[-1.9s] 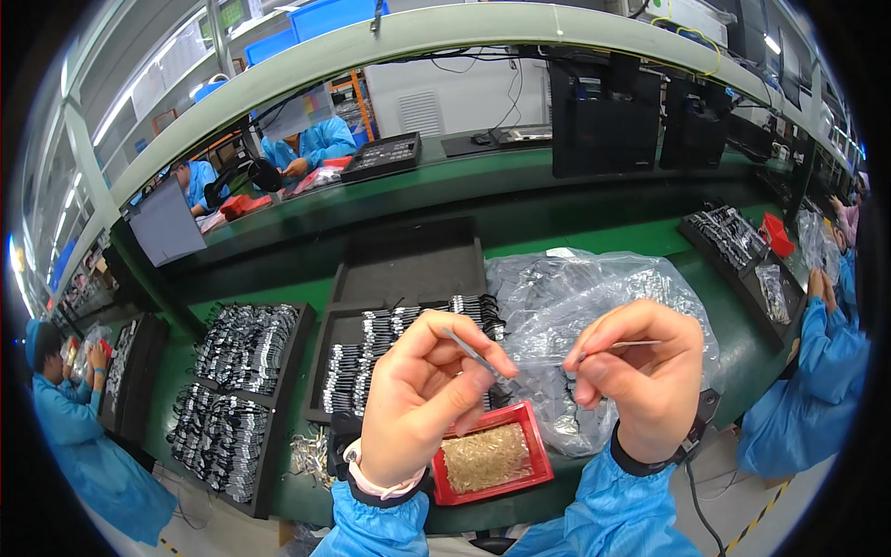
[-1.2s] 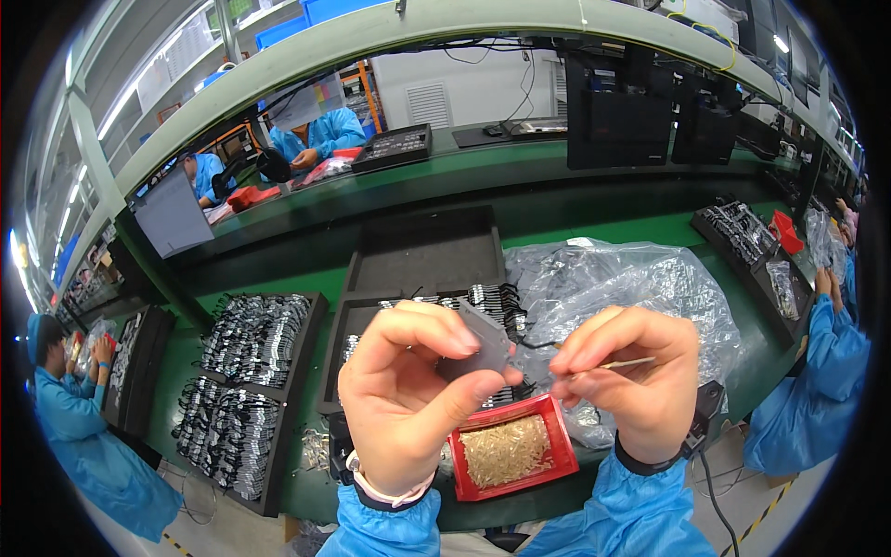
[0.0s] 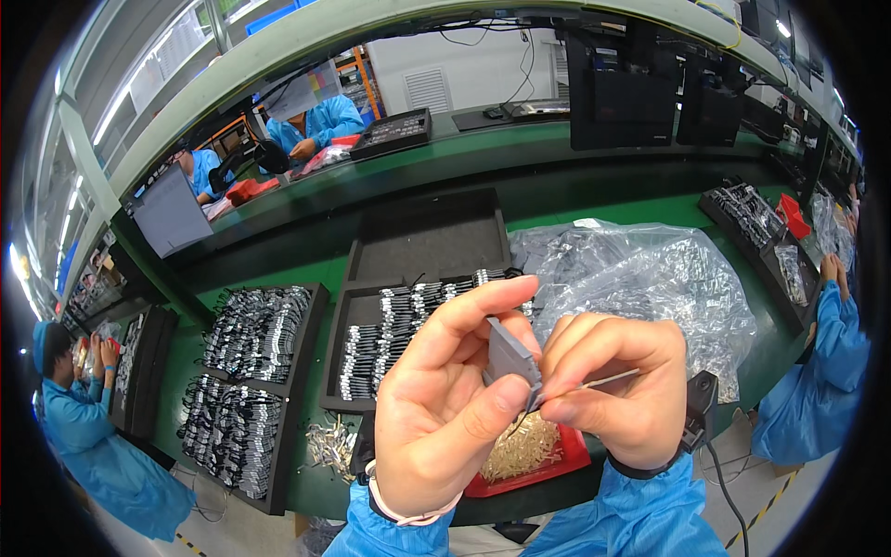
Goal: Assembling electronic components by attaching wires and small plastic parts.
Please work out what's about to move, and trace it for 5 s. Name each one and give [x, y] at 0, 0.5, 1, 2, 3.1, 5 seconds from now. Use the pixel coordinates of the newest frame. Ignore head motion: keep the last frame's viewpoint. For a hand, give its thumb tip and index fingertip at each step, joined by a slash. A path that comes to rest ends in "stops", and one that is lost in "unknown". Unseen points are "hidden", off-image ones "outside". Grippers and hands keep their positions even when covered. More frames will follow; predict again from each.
grey plastic plate: [510, 357] [512, 359] [516, 362] [490, 355] [574, 385] [531, 417]
black flex cable with metal strip: [547, 397] [549, 388] [553, 386] [531, 340] [538, 337] [517, 364]
right hand: [534, 418]/[541, 388] [531, 414]/[538, 384] [538, 407]/[544, 378] [569, 386]/[605, 347] [556, 349]/[539, 338] [534, 377]/[540, 364]

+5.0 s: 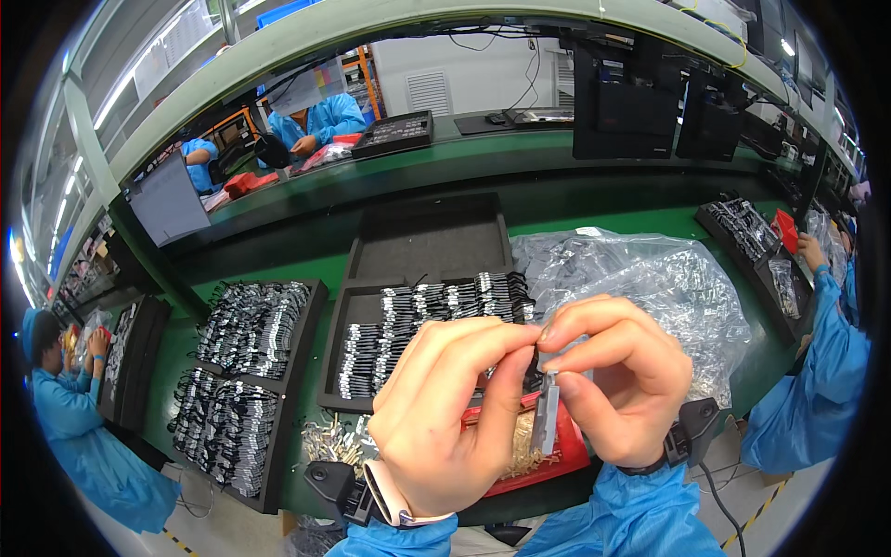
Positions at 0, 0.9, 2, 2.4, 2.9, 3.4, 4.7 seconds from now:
grey plastic plate: [547, 414] [592, 364] [584, 362] [654, 284] [704, 273] [655, 314] [525, 364]
black flex cable with metal strip: [535, 362] [560, 327] [553, 344] [623, 281] [674, 269] [655, 251] [600, 341]
left hand: [509, 345]/[514, 329] [520, 352]/[548, 336] [515, 344]/[532, 330] [535, 402]/[537, 396] [529, 415]/[528, 410] [577, 368]/[592, 385] [515, 382]/[496, 348]
right hand: [549, 375]/[558, 361] [588, 326]/[574, 312] [586, 326]/[569, 316] [660, 258]/[642, 252] [718, 253]/[691, 235] [658, 278]/[671, 256] [563, 394]/[561, 361]

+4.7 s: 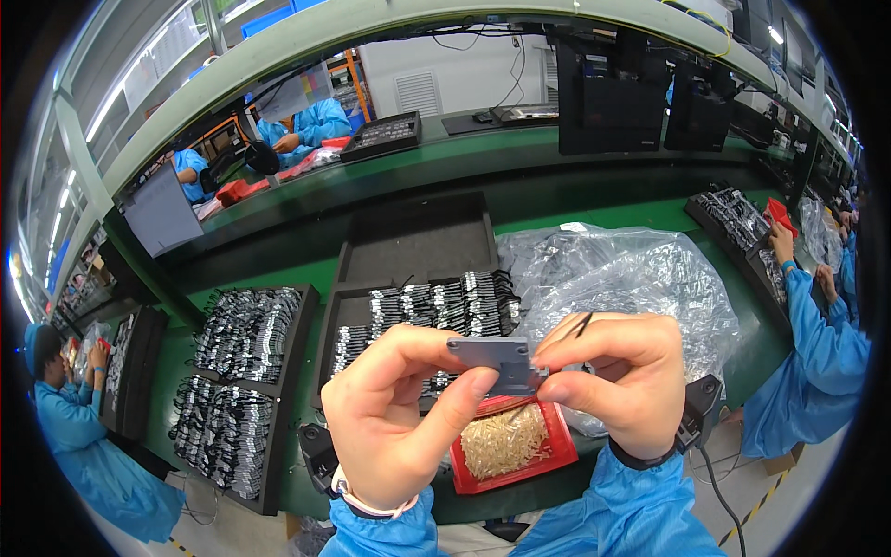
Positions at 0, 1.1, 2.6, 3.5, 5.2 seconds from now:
grey plastic plate: [496, 362] [501, 371] [452, 371] [528, 371] [535, 363]
black flex cable with metal strip: [571, 338] [541, 365] [458, 347] [537, 371] [531, 374]
left hand: [486, 380]/[466, 347] [519, 393]/[498, 346] [492, 377]/[455, 346] [508, 377]/[511, 352] [497, 383]/[504, 354]
right hand: [535, 392]/[532, 359] [537, 383]/[543, 366] [496, 400]/[509, 361] [520, 379]/[545, 332] [537, 361]/[530, 348]

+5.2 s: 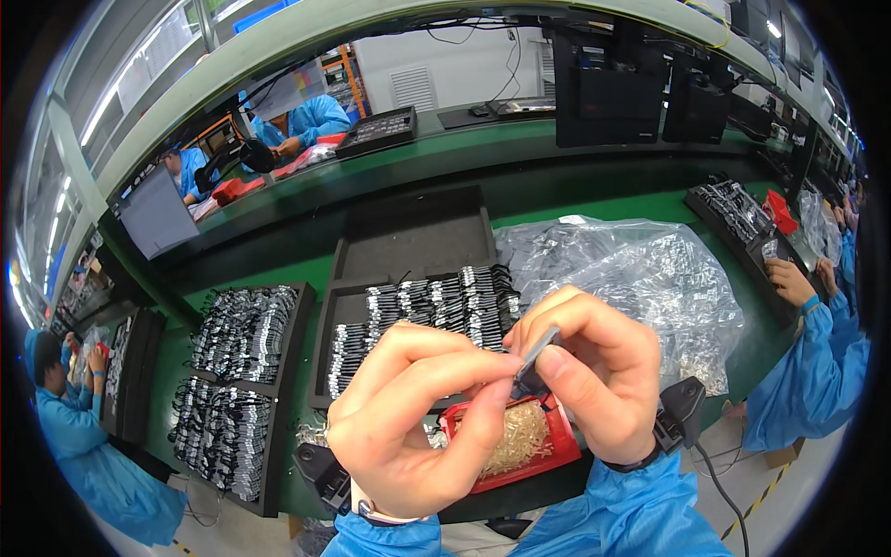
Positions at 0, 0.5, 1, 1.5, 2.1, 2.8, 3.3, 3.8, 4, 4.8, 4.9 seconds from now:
grey plastic plate: [535, 362] [546, 396] [624, 322] [542, 326] [544, 364] [555, 366] [556, 374] [540, 394] [559, 389] [541, 391] [547, 386]
black flex cable with metal strip: [530, 373] [536, 396] [616, 338] [540, 343] hidden hidden hidden [545, 390] [564, 386] [544, 388] [551, 382]
left hand: [496, 383]/[502, 353] [493, 368]/[491, 353] [515, 399]/[514, 396] unknown
right hand: [537, 360]/[529, 346] [553, 381]/[542, 373] [639, 315]/[623, 310] [554, 332]/[543, 306] [526, 377]/[523, 344] [533, 377]/[536, 347] [547, 379]/[542, 354] [527, 394]/[526, 367] stops

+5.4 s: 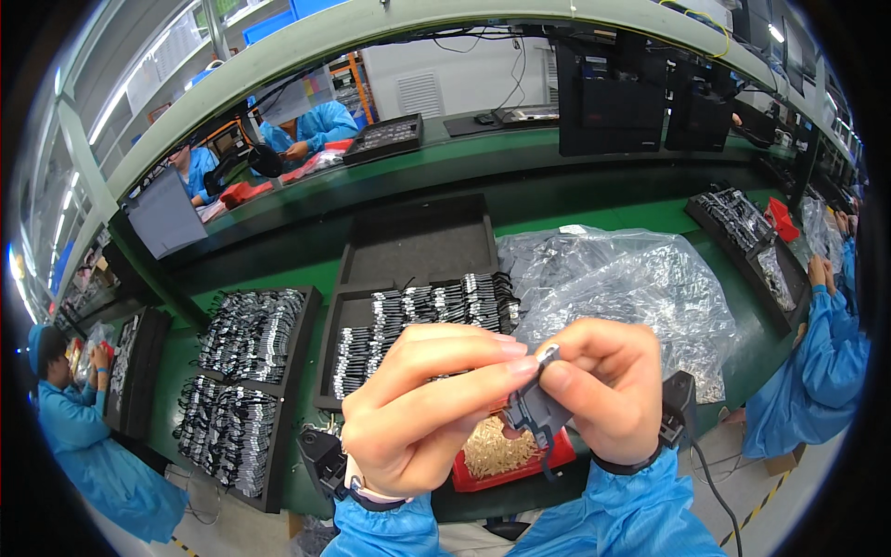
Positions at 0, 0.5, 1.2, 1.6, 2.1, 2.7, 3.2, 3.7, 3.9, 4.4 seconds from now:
grey plastic plate: [540, 400] [512, 383] [345, 333] hidden hidden hidden hidden hidden hidden hidden
black flex cable with metal strip: hidden hidden hidden hidden [425, 433] [402, 430] [393, 409] [396, 421] [382, 423] [395, 440]
left hand: [470, 346]/[475, 326] [419, 350]/[420, 332] [343, 322]/[344, 317] [339, 329]/[348, 314] [419, 438]/[421, 422] [419, 432]/[417, 425] [395, 408]/[397, 405] [394, 409]/[393, 405] [385, 404]/[384, 397] [404, 424]/[400, 411]
right hand: [544, 373]/[531, 361] [520, 347]/[499, 342] [617, 295]/[586, 274] [629, 300]/[597, 283] [619, 325]/[590, 307] [608, 331]/[579, 315] unknown

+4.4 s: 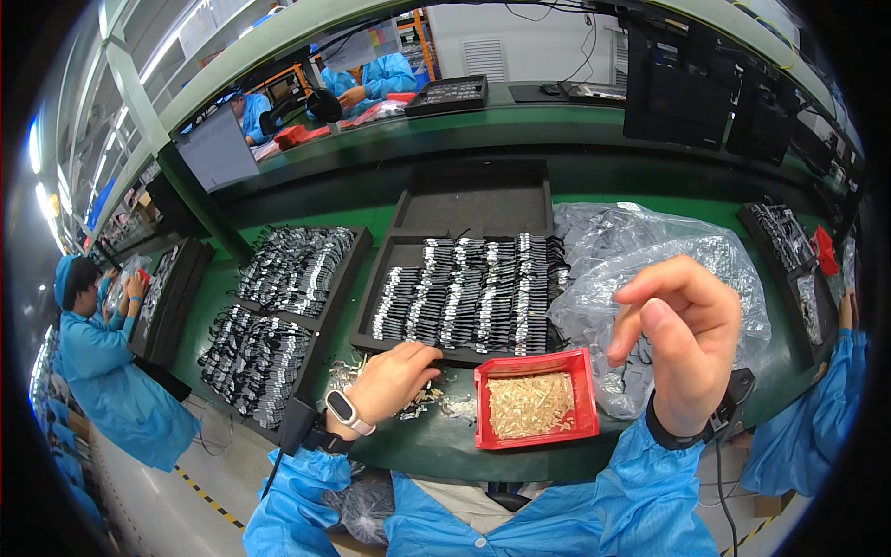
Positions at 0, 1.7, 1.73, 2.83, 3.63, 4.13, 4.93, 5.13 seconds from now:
black flex cable with metal strip: [425, 389] [410, 375] [410, 375] [409, 365] [431, 357] [440, 365] [431, 375] [411, 374]
left hand: [437, 374]/[435, 359] [401, 370]/[396, 363] [401, 369]/[395, 363] [398, 371]/[410, 340] [422, 373]/[424, 344] [437, 386]/[439, 345] [416, 377]/[416, 346] [403, 368]/[403, 341]
right hand: [644, 308]/[624, 294] [635, 316]/[616, 307] [635, 316]/[616, 307] [617, 319]/[600, 313] [449, 389]/[456, 375] [454, 372]/[460, 366] [455, 384]/[460, 374] [459, 384]/[464, 375]

